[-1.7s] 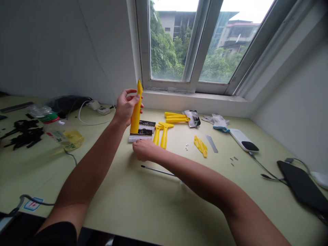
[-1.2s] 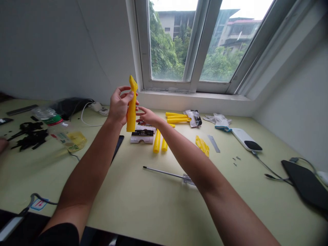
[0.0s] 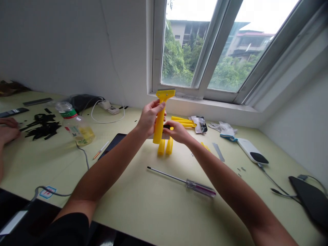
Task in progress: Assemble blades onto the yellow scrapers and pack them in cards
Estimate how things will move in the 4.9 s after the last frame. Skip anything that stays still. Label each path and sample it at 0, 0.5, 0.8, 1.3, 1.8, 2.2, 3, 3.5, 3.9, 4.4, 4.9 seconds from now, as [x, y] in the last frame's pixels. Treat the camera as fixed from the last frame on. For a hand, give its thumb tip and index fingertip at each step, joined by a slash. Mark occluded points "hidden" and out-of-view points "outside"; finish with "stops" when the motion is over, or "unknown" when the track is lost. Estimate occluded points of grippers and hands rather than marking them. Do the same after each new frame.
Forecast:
yellow scraper: [160, 117] [149, 110] [149, 110] [148, 110] [147, 112] [147, 111] [155, 117] [170, 124] [171, 125] [170, 125] [173, 125]
black and white packaging card: [166, 128] [153, 129] [154, 128] [155, 126] [159, 115] [157, 115] [172, 140] [177, 143] [182, 140] [180, 137] [180, 137]
left hand: [168, 103]/[165, 102] [155, 97]/[153, 96] [155, 97]/[153, 96] [154, 98]/[152, 96] [153, 99]/[151, 97] [153, 99]/[150, 97] [154, 102]/[154, 102] [172, 115]/[171, 114] [173, 114]/[169, 117] [170, 112]/[168, 115] [172, 112]/[169, 114]
right hand: [162, 129]/[162, 129] [151, 130]/[151, 129] [152, 130]/[153, 128] [156, 124]/[158, 125] [162, 116]/[162, 117] [158, 116]/[160, 117] [183, 138]/[179, 135] [185, 135]/[186, 133] [189, 133]/[190, 128] [187, 135]/[191, 125] [187, 136]/[187, 126]

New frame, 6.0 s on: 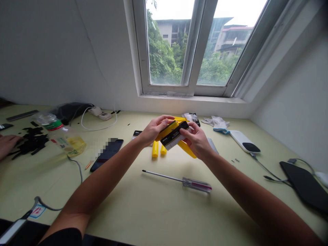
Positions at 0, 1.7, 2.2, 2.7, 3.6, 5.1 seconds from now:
yellow scraper: [181, 141] [199, 126] [179, 116] stops
black and white packaging card: [174, 135] [210, 110] [194, 112] [193, 119] [195, 117] [195, 117]
yellow scraper: [163, 150] [163, 150] [163, 150] [163, 150] [163, 150] [172, 132]
left hand: [171, 120]/[175, 120] [160, 114]/[164, 112] unknown
right hand: [182, 130]/[186, 126] [213, 110]/[217, 111] [196, 113]/[200, 112] [194, 119]/[198, 119] [195, 145]/[194, 140] [212, 147]/[211, 143]

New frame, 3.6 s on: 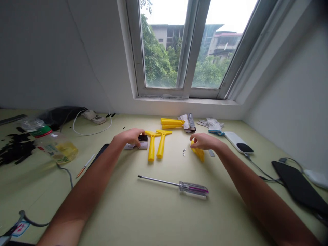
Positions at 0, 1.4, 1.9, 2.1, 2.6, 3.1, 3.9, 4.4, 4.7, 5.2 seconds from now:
yellow scraper: [161, 144] [170, 135] [185, 139] [187, 140] [187, 138] [188, 150] [187, 156] [177, 167] [175, 166] [173, 167]
grey metal blade: [211, 152] [213, 146] [212, 132] [214, 128] [218, 126] [217, 130] hidden hidden hidden hidden
left hand: [141, 146]/[145, 137] [169, 138]/[168, 133] [174, 141]/[180, 135] [174, 141]/[183, 136] [173, 140]/[181, 138] [181, 157]/[184, 147] [184, 160]/[186, 148] [188, 146]/[184, 152] [187, 147]/[183, 154] [187, 148]/[183, 157]
right hand: [191, 148]/[190, 143] [208, 149]/[207, 145] [204, 132]/[203, 132] [204, 128]/[202, 125] [199, 126]/[197, 125] [192, 131]/[192, 130] [189, 137]/[189, 137] [182, 141]/[185, 145] [181, 142]/[182, 145] [180, 142]/[183, 146]

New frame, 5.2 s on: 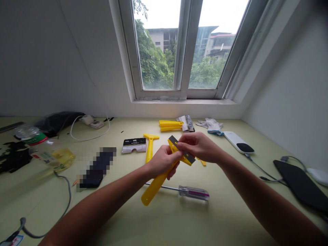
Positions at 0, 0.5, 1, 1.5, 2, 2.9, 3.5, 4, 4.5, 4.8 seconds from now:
yellow scraper: [163, 175] [164, 176] [165, 177] [158, 166] [153, 161] [158, 165] [159, 168] [161, 168] [162, 170] [160, 173]
grey metal blade: [182, 149] [181, 149] [182, 150] [169, 138] [160, 135] [166, 139] [170, 143] [172, 145] [177, 151] [178, 153]
yellow blade cover plate: [203, 163] [203, 163] [203, 163] [203, 163] [198, 153] [207, 153] [199, 133] [195, 128] [193, 132] [193, 133]
left hand: [184, 151]/[180, 161] [183, 151]/[180, 161] [185, 152]/[181, 162] [171, 138]/[168, 144] [163, 134]/[160, 140] [168, 137]/[165, 143] [170, 141]/[168, 147] [169, 141]/[170, 151] [170, 141]/[175, 155] [171, 141]/[177, 156]
right hand: [177, 145]/[180, 149] [177, 146]/[179, 150] [178, 147]/[180, 151] [184, 143]/[183, 147] [197, 151]/[194, 145] [201, 152]/[199, 150] [191, 132]/[194, 132] [195, 131]/[192, 134] [190, 142]/[190, 138] [192, 141]/[189, 137]

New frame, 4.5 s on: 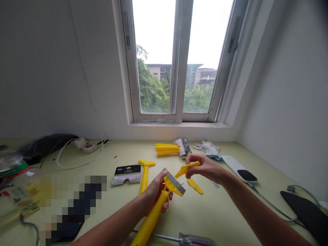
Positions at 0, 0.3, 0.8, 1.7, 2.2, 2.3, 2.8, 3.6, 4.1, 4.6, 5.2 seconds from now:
yellow scraper: [157, 208] [155, 214] [158, 217] [157, 219] [157, 220] [158, 218] [157, 214] [158, 215] [157, 218] [156, 217] [156, 215]
grey metal blade: [174, 182] [176, 185] [182, 193] [187, 201] [188, 198] [188, 196] [184, 187] [178, 180] [178, 181] stops
yellow blade cover plate: [187, 169] [187, 171] [175, 184] [169, 193] [171, 190] [170, 189] [167, 184] [170, 191] [171, 195] [172, 198] [171, 199]
left hand: [166, 169]/[172, 187] [168, 170]/[175, 189] [169, 171]/[178, 191] [167, 170]/[180, 191] [173, 178]/[176, 192] [172, 177]/[175, 191] [167, 171]/[172, 185] [176, 181]/[175, 188] [179, 185]/[179, 194] [180, 187]/[179, 194] [179, 185]/[178, 198]
right hand: [188, 172]/[188, 166] [189, 170]/[187, 165] [176, 175]/[175, 178] [175, 182]/[169, 174] [174, 177]/[174, 180] [176, 176]/[173, 179] [180, 184]/[177, 184] [179, 181]/[179, 185] [181, 184]/[183, 188] [183, 187]/[185, 189] [181, 187]/[183, 190]

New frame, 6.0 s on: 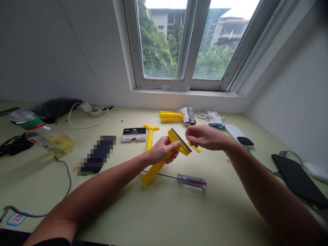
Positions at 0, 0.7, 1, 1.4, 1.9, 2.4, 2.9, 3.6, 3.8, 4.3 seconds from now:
yellow scraper: [160, 162] [158, 151] [160, 152] [161, 153] [165, 164] [164, 163] [160, 161] [163, 150] stops
grey metal blade: [181, 139] [166, 124] [167, 125] [172, 127] [176, 131] [182, 137] [187, 142] [190, 145] [190, 145] [187, 140]
yellow blade cover plate: [178, 142] [164, 127] [166, 128] [170, 130] [182, 143] [182, 144] [183, 144] [185, 144] [186, 145] [183, 141]
small silver screw: hidden [183, 147] [183, 148] [188, 137] [176, 137] [177, 136] hidden hidden hidden hidden
left hand: [183, 142]/[180, 149] [168, 125]/[165, 131] [169, 126]/[166, 131] [173, 130]/[171, 135] [187, 143]/[181, 149] [187, 143]/[180, 149] [185, 146]/[180, 140] [179, 150]/[187, 143] [179, 150]/[188, 143] [176, 146]/[184, 140]
right hand: [187, 141]/[190, 144] [184, 147]/[186, 148] [185, 149]/[186, 150] [189, 140]/[189, 140] [178, 138]/[177, 140] [177, 137]/[177, 135] [177, 136]/[175, 132] [182, 136]/[180, 127] [183, 135]/[181, 126] [185, 130]/[181, 123]

